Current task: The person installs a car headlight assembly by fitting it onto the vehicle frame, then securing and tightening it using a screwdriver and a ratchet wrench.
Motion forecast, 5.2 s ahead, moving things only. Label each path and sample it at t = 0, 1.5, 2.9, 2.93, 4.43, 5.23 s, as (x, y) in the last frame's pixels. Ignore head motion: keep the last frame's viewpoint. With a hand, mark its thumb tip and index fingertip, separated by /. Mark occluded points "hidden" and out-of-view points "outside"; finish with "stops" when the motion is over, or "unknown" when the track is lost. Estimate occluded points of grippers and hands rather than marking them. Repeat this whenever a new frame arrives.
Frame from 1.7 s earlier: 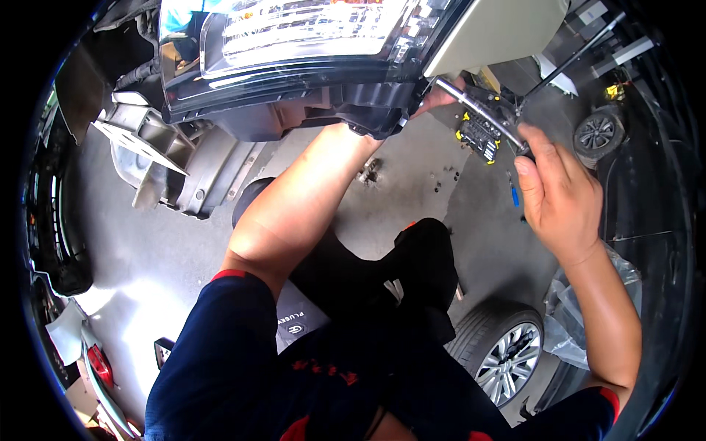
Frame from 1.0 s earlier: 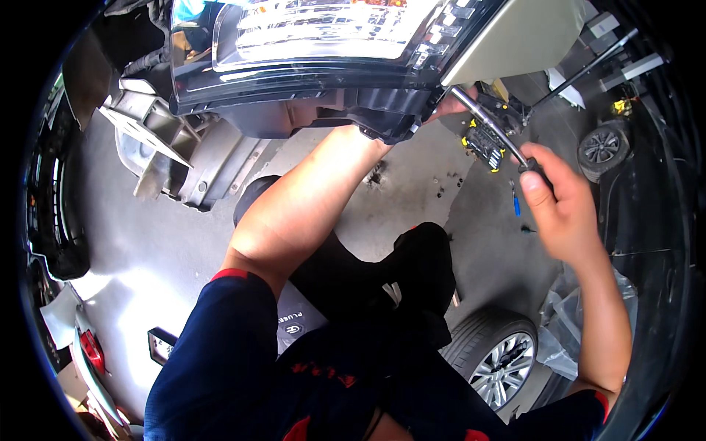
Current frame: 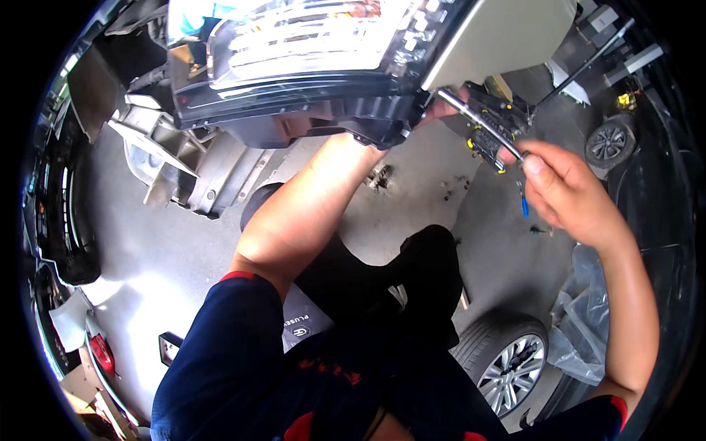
black-handled socket screwdriver: (521, 155) (514, 156) (497, 152) (497, 154) (494, 153) (474, 203)
left hand: (421, 53)/(453, 60) (436, 58)/(454, 54) (423, 54)/(443, 52) (420, 52)/(440, 51) (394, 46)/(429, 43) (530, 161)/(567, 150)
right hand: (525, 162)/(506, 162) (522, 147)/(510, 167) (516, 166)/(505, 172) (516, 166)/(505, 176) (515, 175)/(517, 140) (591, 190)/(605, 152)

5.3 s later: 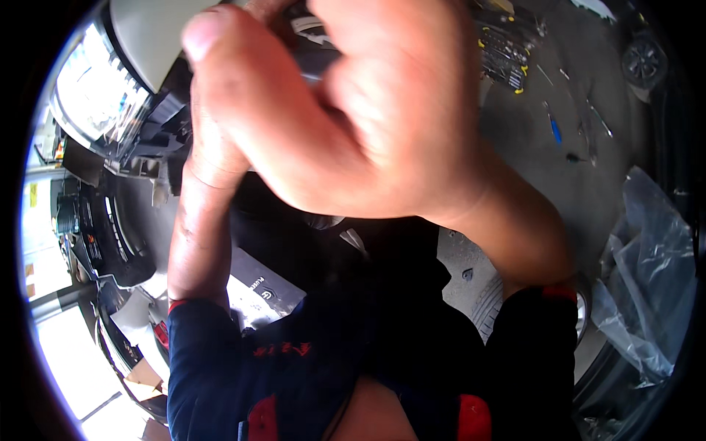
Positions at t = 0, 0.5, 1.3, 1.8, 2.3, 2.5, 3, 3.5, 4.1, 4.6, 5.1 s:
black-handled socket screwdriver: (379, 130) (395, 160) (439, 221) (439, 221) (439, 221) (439, 221) (439, 221) (439, 221) (439, 221) hidden hidden
chrome deep socket: hidden hidden hidden hidden (348, 139) (349, 139) (360, 146) (346, 164) (274, 90) (242, 51) (233, 49)
ratchet wrench: hidden hidden (435, 215) (437, 174) (396, 151) (389, 151) (383, 155) (365, 163) (306, 76) (270, 51) (258, 54)
left hand: (291, 57)/(278, 11) (355, 154)/(369, 140) (322, 158)/(336, 142) (339, 147)/(348, 146) (341, 141)/(353, 132) (340, 143)/(347, 138) (351, 144)/(360, 143) (334, 153)/(350, 150) (271, 95)/(287, 82) (264, 47)/(247, 21) (274, 37)/(259, 17)
right hand: (261, 50)/outside (406, 162)/(405, 140) (420, 216)/(427, 209) (431, 178)/(432, 171) (397, 152)/(391, 144) (392, 152)/(386, 144) (388, 144)/(377, 150) (362, 165)/(362, 159) (285, 94)/(291, 88) (246, 59)/(254, 49) (230, 66)/(248, 53)

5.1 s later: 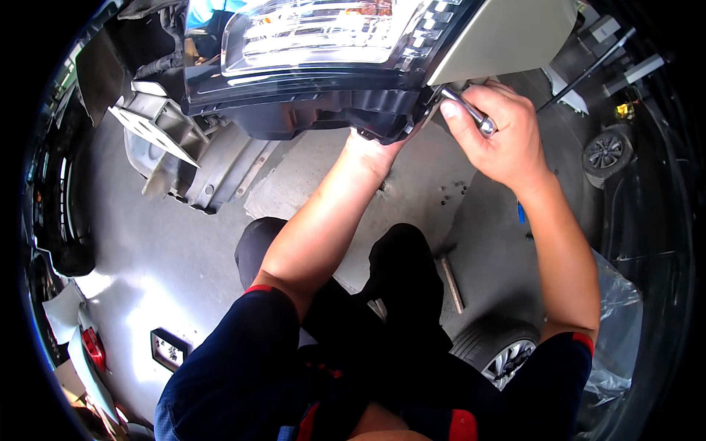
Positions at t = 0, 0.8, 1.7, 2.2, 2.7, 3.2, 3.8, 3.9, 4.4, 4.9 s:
chrome deep socket: (455, 97) (456, 99) (459, 100) (460, 97) (467, 99) (469, 102) (468, 104) (473, 104) (452, 105) (459, 101)
ratchet wrench: (487, 127) (482, 132) (487, 128) (490, 124) hidden hidden hidden (494, 129) (472, 137) hidden
left hand: (427, 90)/(429, 64) (430, 89)/(430, 63) (437, 96)/(439, 70) (432, 89)/(434, 64) (396, 67)/(422, 58) (421, 79)/(438, 59) (402, 74)/(426, 56) (400, 75)/(426, 56) (411, 84)/(432, 67) (419, 83)/(430, 61)
right hand: (446, 110)/(462, 111) (444, 102)/(469, 112) (453, 107)/(468, 116) (456, 114)/(461, 121) (458, 116)/(461, 125) (465, 116)/(468, 124) (464, 117)/(462, 116) (465, 106)/(468, 102) (459, 110)/(466, 111) (455, 121)/(451, 130)

